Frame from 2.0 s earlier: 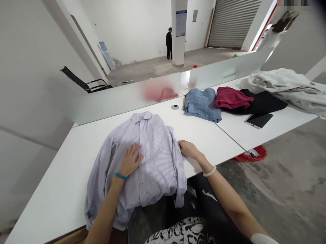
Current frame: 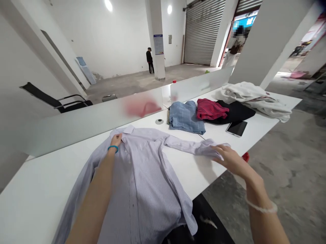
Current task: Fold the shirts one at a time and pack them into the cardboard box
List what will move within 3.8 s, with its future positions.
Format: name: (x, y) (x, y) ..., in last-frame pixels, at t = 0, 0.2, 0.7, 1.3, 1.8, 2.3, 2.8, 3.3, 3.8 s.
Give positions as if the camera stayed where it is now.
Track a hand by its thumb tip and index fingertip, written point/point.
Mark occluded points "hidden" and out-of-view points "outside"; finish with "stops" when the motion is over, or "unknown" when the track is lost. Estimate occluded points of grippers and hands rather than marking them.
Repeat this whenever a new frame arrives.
lavender striped button-up shirt: (133, 182) (132, 184) (130, 192) (127, 190) (115, 197) (115, 201) (119, 194) (120, 198) (119, 198)
left hand: (122, 134)/(123, 137) (125, 140)/(124, 144) (126, 143)/(125, 147) (134, 166)/(129, 157) (118, 180)/(114, 168) (115, 157)/(114, 155) (111, 145)/(110, 148) (113, 150)/(112, 151) (113, 148)/(113, 147)
right hand: (212, 155)/(208, 147) (180, 189)/(177, 187) (202, 205)/(199, 188) (224, 151)/(227, 144) unknown

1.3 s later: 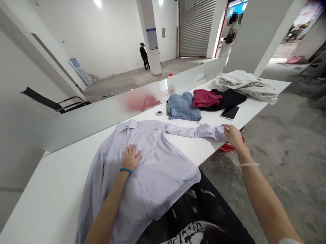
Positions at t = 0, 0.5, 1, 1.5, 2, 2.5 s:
lavender striped button-up shirt: (137, 169) (127, 178) (128, 178) (130, 174) (131, 178) (130, 178)
left hand: (140, 153)/(135, 146) (128, 164)/(123, 156) (123, 146)/(121, 145) (118, 137)/(117, 140) (119, 141)/(119, 143) (119, 140)/(119, 140)

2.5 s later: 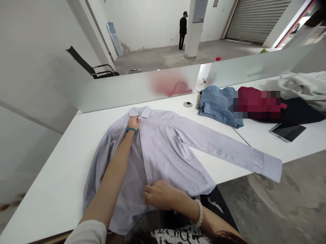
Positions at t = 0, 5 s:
lavender striped button-up shirt: (145, 161) (156, 155)
left hand: (140, 120)/(140, 119) (108, 132)/(113, 131)
right hand: (144, 205)/(148, 198) (126, 123)/(129, 128)

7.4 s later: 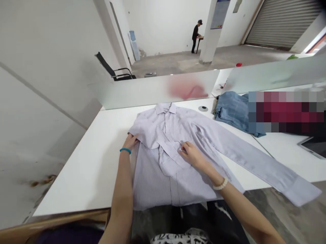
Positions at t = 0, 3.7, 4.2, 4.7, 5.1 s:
lavender striped button-up shirt: (169, 150) (176, 151) (176, 153) (174, 152) (173, 151)
left hand: (137, 135)/(136, 131) (151, 167)/(144, 158) (160, 171)/(157, 168) (175, 185)/(173, 188) (172, 188)/(172, 181)

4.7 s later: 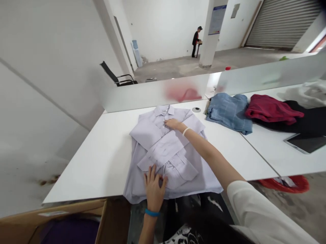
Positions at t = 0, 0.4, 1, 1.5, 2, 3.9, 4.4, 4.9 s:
left hand: (165, 178)/(163, 181) (162, 180)/(163, 175) (163, 183)/(163, 178) (131, 186)/(128, 188) (126, 167)/(129, 164) unknown
right hand: (167, 125)/(165, 126) (165, 124)/(163, 125) (160, 125)/(160, 121) (139, 135)/(139, 129) (148, 129)/(149, 126) (151, 133)/(151, 128) (151, 133)/(151, 128) (170, 128)/(167, 123)

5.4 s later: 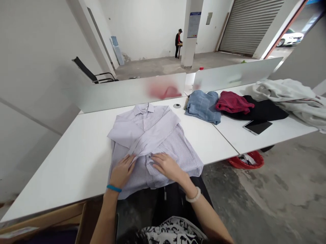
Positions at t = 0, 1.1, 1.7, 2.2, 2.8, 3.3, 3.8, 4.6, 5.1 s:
lavender striped button-up shirt: (148, 145) (147, 147) (147, 146) (146, 146) (148, 146) (147, 147) (149, 155) (147, 148) (148, 145)
left hand: (136, 163)/(137, 155) (161, 172)/(164, 164) (162, 172)/(163, 165) (164, 172)/(165, 164) (143, 165)/(140, 155) (109, 201)/(107, 201) (110, 201)/(109, 201) (122, 125)/(121, 125) (148, 125)/(149, 119)
right hand: (155, 163)/(151, 158) (172, 165)/(164, 158) (172, 163)/(167, 162) (171, 162)/(168, 161) (158, 170)/(156, 158) (204, 169)/(204, 167) (202, 171)/(204, 167) (173, 150)/(172, 148) (169, 112)/(164, 109)

